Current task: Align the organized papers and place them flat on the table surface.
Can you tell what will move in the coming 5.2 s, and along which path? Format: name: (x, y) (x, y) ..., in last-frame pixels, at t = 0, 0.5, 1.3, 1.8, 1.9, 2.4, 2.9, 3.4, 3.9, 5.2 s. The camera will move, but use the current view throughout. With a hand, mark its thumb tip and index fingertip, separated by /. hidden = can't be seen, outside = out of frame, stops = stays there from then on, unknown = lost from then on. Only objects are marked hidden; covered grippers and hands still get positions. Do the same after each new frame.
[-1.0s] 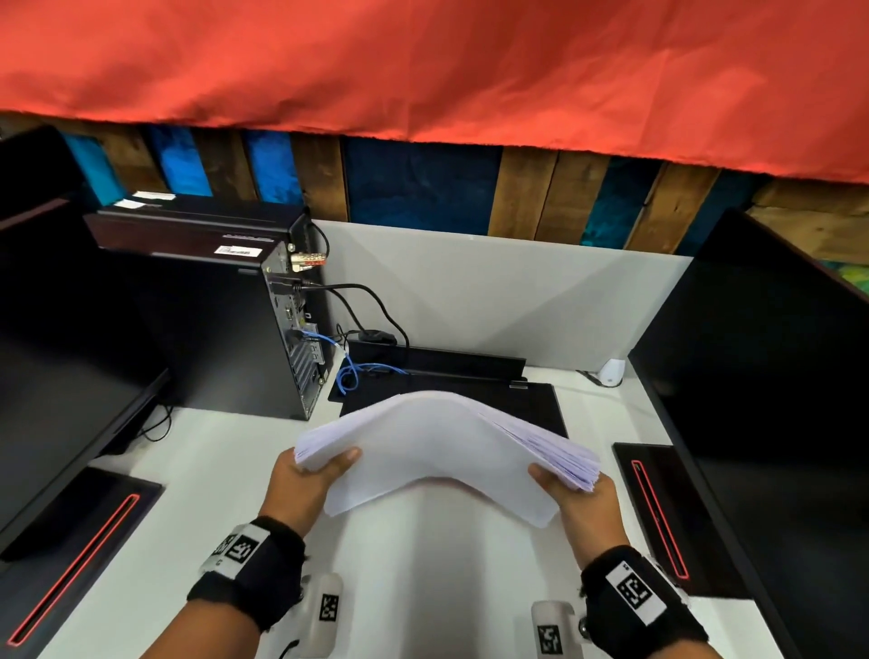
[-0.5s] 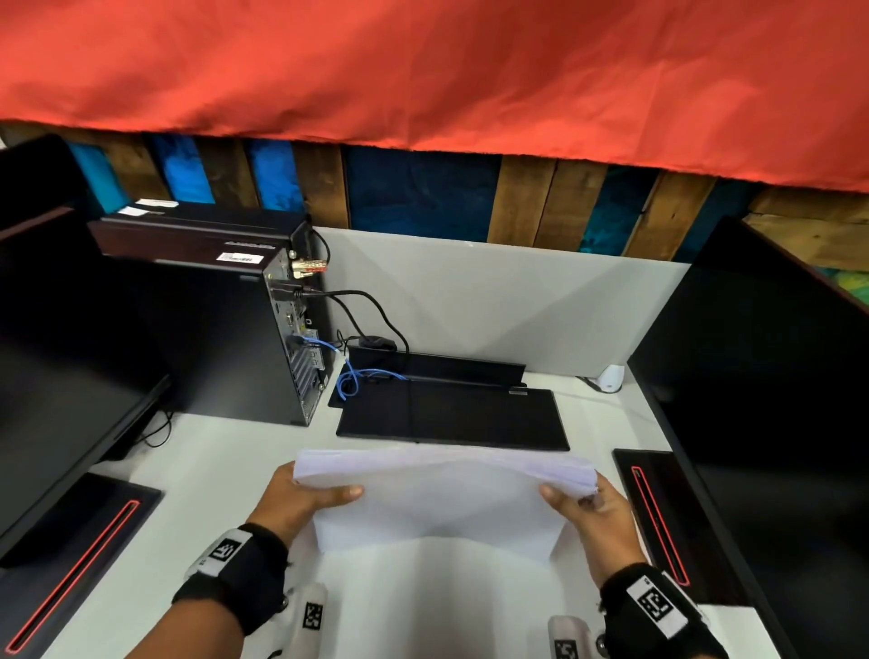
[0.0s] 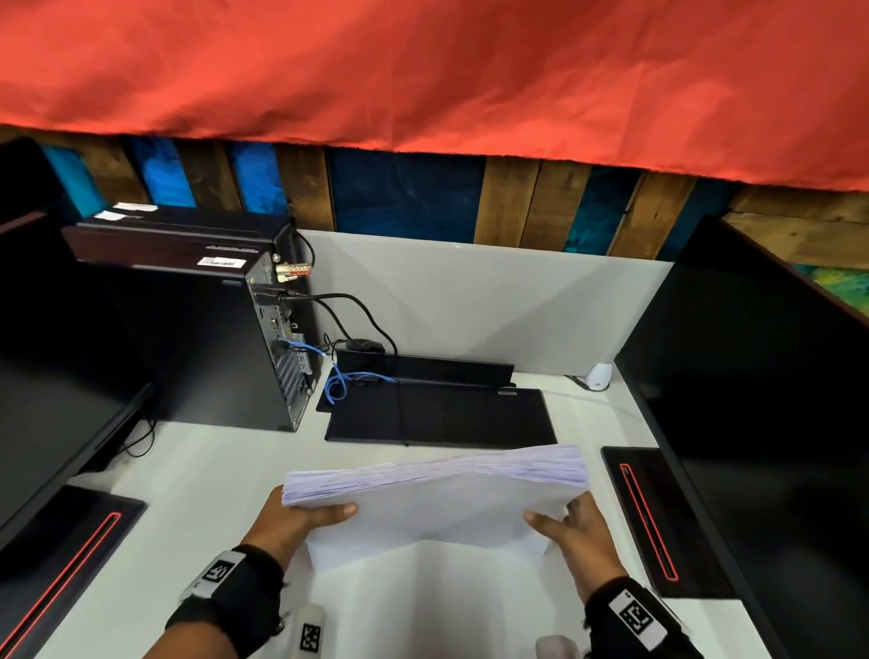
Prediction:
stack of white paper: (434, 503) (433, 504) (433, 498) (440, 484) (437, 462) (432, 445) (428, 483) (429, 476) (433, 468) (437, 456)
left hand: (359, 517)/(354, 483) (358, 522)/(352, 485) (351, 524)/(323, 482) (330, 480)/(323, 456) (325, 467)/(320, 447) (321, 464)/(320, 445) (322, 471)/(318, 451) (326, 460)/(324, 441) (334, 452)/(327, 444) (345, 461)/(340, 443)
right hand: (518, 516)/(549, 470) (520, 519)/(564, 461) (533, 497)/(531, 471) (540, 478)/(535, 455) (544, 470)/(540, 448) (542, 469)/(542, 445) (533, 476)/(534, 451) (534, 468)/(532, 453) (541, 463)/(539, 449) (529, 463)/(533, 446)

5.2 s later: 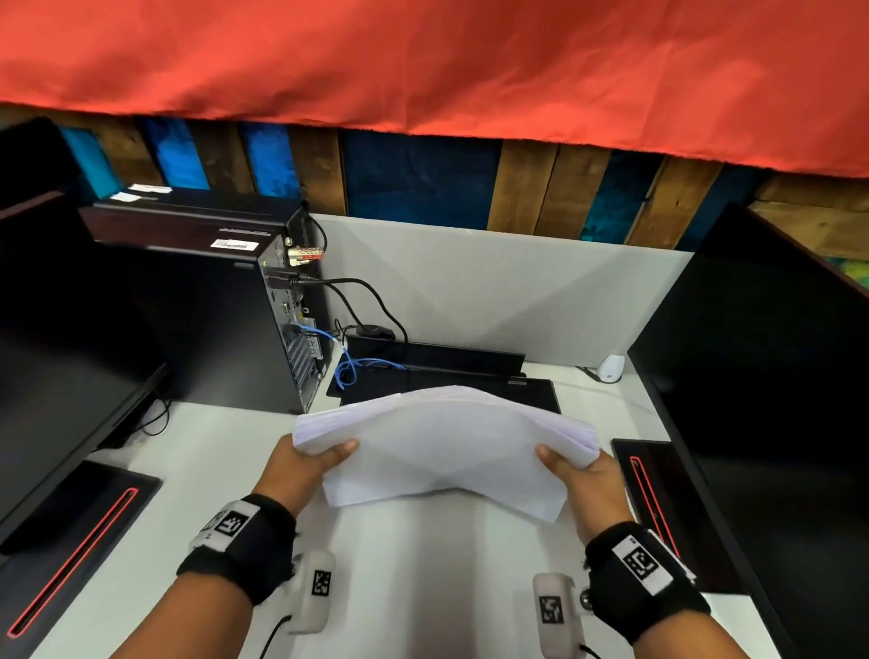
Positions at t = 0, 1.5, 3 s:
stack of white paper: (445, 443) (440, 483) (558, 576)
left hand: (354, 445)/(349, 427) (363, 473)/(357, 454) (490, 577)/(488, 559)
right hand: (538, 453)/(542, 436) (457, 464)/(449, 396) (615, 573)/(617, 570)

